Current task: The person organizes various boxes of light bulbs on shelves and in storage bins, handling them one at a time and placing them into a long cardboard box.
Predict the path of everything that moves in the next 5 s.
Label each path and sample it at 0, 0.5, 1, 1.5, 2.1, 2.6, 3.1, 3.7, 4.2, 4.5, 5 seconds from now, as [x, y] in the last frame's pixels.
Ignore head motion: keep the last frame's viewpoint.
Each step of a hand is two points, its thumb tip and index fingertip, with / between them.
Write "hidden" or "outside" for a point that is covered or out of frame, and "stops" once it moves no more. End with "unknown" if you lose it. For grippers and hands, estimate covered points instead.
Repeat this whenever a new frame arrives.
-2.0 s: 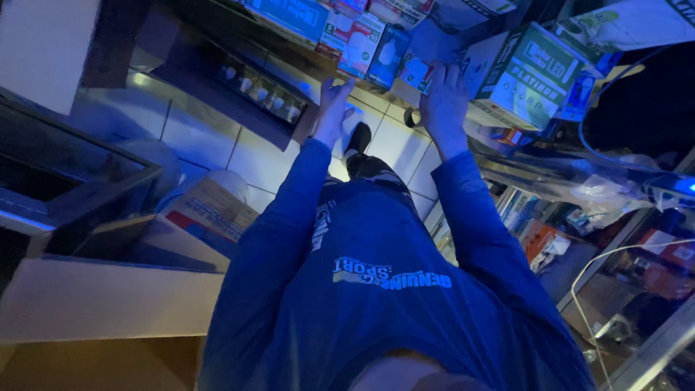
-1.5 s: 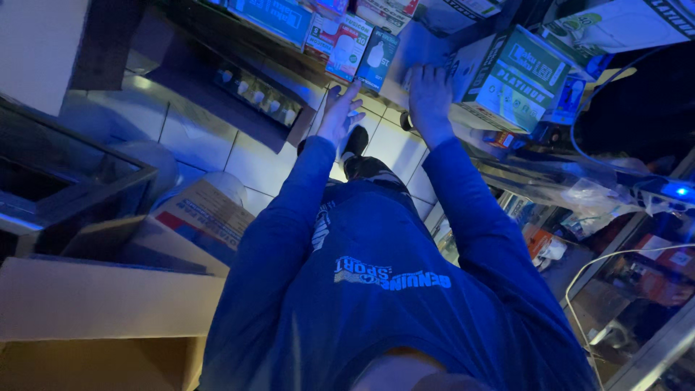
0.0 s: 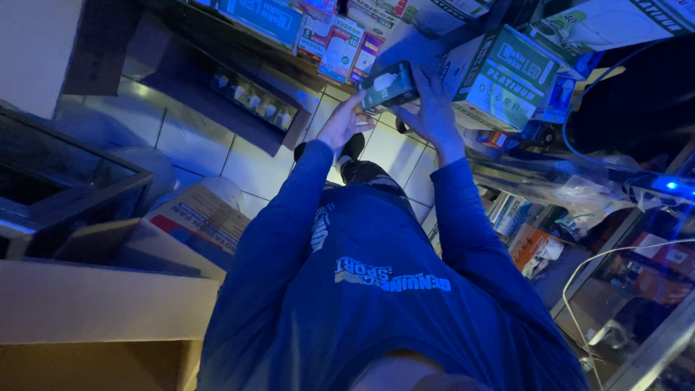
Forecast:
dark green single bulb box: [389, 87] [406, 58] [412, 52] [410, 47] [414, 52] [417, 58] [422, 75] [425, 78] [427, 65] [423, 64] [436, 67]
left hand: [362, 94]/[371, 95] [361, 85]/[375, 93] [378, 92]/[386, 91] [404, 98]/[401, 85] [405, 98]/[398, 84] [409, 102]/[408, 86] [409, 99]/[406, 77] [386, 84]/[399, 75] [419, 107]/[420, 100] [417, 109]/[416, 99] [346, 99]/[340, 94]
right hand: [395, 111]/[415, 62] [413, 86]/[431, 37] [421, 75]/[433, 33] [427, 65]/[428, 29] [430, 65]/[431, 32] [427, 69]/[425, 41] [408, 112]/[445, 93] [431, 98]/[462, 44] [428, 70]/[430, 49] [419, 73]/[427, 47] [366, 95]/[384, 65]

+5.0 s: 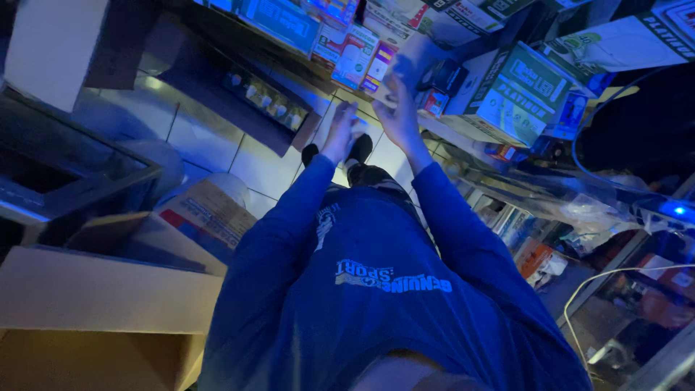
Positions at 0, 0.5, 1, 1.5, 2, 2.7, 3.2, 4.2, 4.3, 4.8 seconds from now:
red and white bulb box: [354, 59] [356, 62] [392, 114] [446, 81] [535, 86] [485, 144] [480, 169] [496, 153] [504, 156] [466, 109]
left hand: [355, 105]/[349, 99] [349, 80]/[344, 82] [360, 111]/[373, 114] [393, 100]/[406, 101] [430, 95]/[432, 82] [449, 85]/[446, 63] [511, 111]/[498, 65] [520, 117]/[513, 85] [505, 118]/[501, 91] [434, 101]/[439, 97]
right hand: [375, 102]/[394, 74] [359, 98]/[378, 77] [390, 138]/[422, 98] [445, 107]/[476, 72] [517, 111]/[577, 89] [491, 153]/[523, 131] [497, 169]/[540, 152] [515, 160]/[571, 149] [517, 166]/[569, 159] [498, 144]/[538, 119]

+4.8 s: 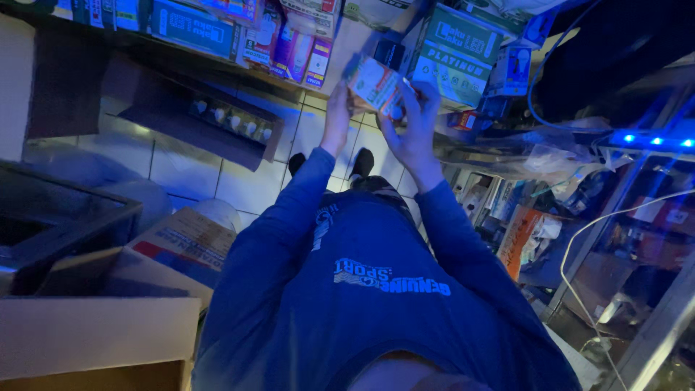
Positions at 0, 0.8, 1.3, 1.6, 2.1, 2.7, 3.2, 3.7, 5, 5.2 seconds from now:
red and white bulb box: [378, 87] [394, 48] [398, 42] [481, 58] stops
shrink-wrapped pack of green bulb boxes: [233, 119] [233, 119] [233, 119] [233, 119] [233, 119] [233, 119] [240, 162] [251, 161] [262, 162] [268, 160]
long cardboard box: [210, 115] [210, 115] [210, 115] [210, 115] [210, 115] [210, 115] [210, 115] [237, 175] [207, 188] [207, 190]
left hand: [341, 84]/[350, 80] [366, 81]/[364, 61] [359, 85]/[355, 63] [310, 109]/[303, 90] [239, 188]/[231, 175] [258, 173]/[251, 174] [238, 170]/[247, 169] [246, 164]/[252, 168] [278, 164]/[276, 170] [287, 165]/[284, 169]
right hand: [383, 115]/[403, 82] [381, 57]/[379, 11] [368, 64]/[366, 7] [280, 122]/[266, 89] [243, 189]/[235, 172] [249, 170]/[247, 153] [266, 161]/[262, 146] [274, 164]/[268, 150] [277, 172]/[276, 165] [283, 176]/[285, 170]

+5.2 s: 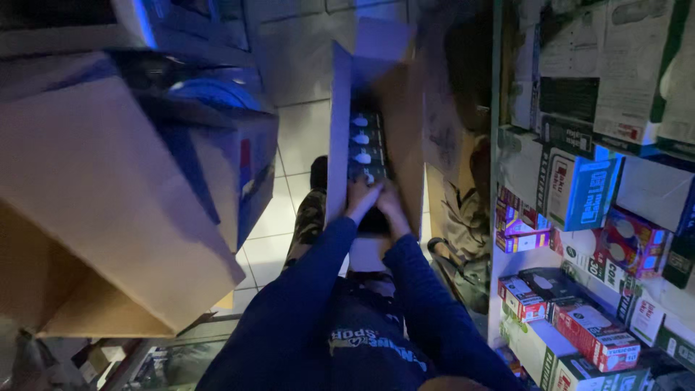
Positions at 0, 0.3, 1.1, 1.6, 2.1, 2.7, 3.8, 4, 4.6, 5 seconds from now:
shrink-wrapped pack of green bulb boxes: [366, 147] [393, 161] [462, 155] [465, 154] [465, 151] [462, 190] [445, 219] [449, 218] [532, 270] [525, 283]
long cardboard box: [375, 141] [411, 170] [498, 215] [535, 178] stops
left hand: [383, 181]/[370, 174] [409, 206]/[394, 198] [484, 226]/[455, 205] [481, 223]/[461, 203] [467, 210]/[456, 186] [461, 195]/[449, 182] [475, 307]/[486, 269] [472, 317]/[487, 280] outside outside
right hand: [368, 182]/[372, 179] [390, 197]/[397, 192] [450, 211]/[471, 197] [451, 200]/[474, 190] [458, 206]/[472, 192] [477, 217]/[494, 197] [466, 261]/[454, 242] [463, 272]/[452, 245] [483, 331]/[463, 289] [491, 314]/[473, 296]

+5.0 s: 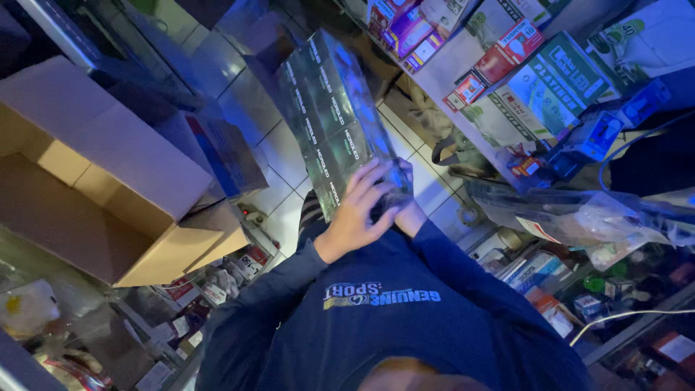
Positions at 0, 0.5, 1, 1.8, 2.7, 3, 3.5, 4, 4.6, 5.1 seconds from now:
shrink-wrapped pack of green bulb boxes: [342, 122] [373, 109] [364, 107] [389, 60] [559, 88] [574, 88] [588, 89] [590, 91] [592, 92] [537, 134]
left hand: [395, 209]/[392, 183] [342, 126]/[319, 99] [321, 110]/[344, 94] [331, 81]/[356, 54] [424, 40]/[445, 38] [439, 37]/[450, 37] [470, 27]/[481, 25] [486, 20]/[493, 20] [483, 26]/[492, 25] [470, 28]/[471, 23]
right hand: [402, 166]/[379, 163] [435, 172]/[418, 150] [437, 190]/[443, 131] [526, 140]/[471, 116] outside/[684, 144] outside outside/[688, 148] outside [679, 164]/outside [641, 152]/outside

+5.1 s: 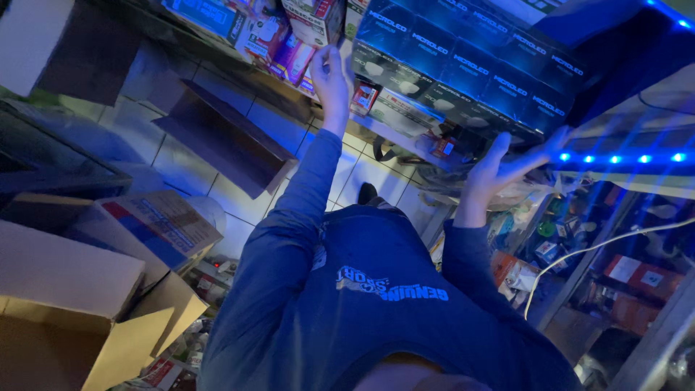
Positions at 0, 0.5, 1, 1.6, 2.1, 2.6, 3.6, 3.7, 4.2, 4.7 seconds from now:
left hand: [334, 52]/[335, 46] [304, 68]/[314, 55] [180, 117]/[195, 91] [58, 86]/[67, 57] outside outside outside outside outside outside
right hand: [505, 132]/[566, 131] [417, 144]/[455, 120] [280, 124]/[296, 89] [80, 65]/outside outside outside outside outside outside outside

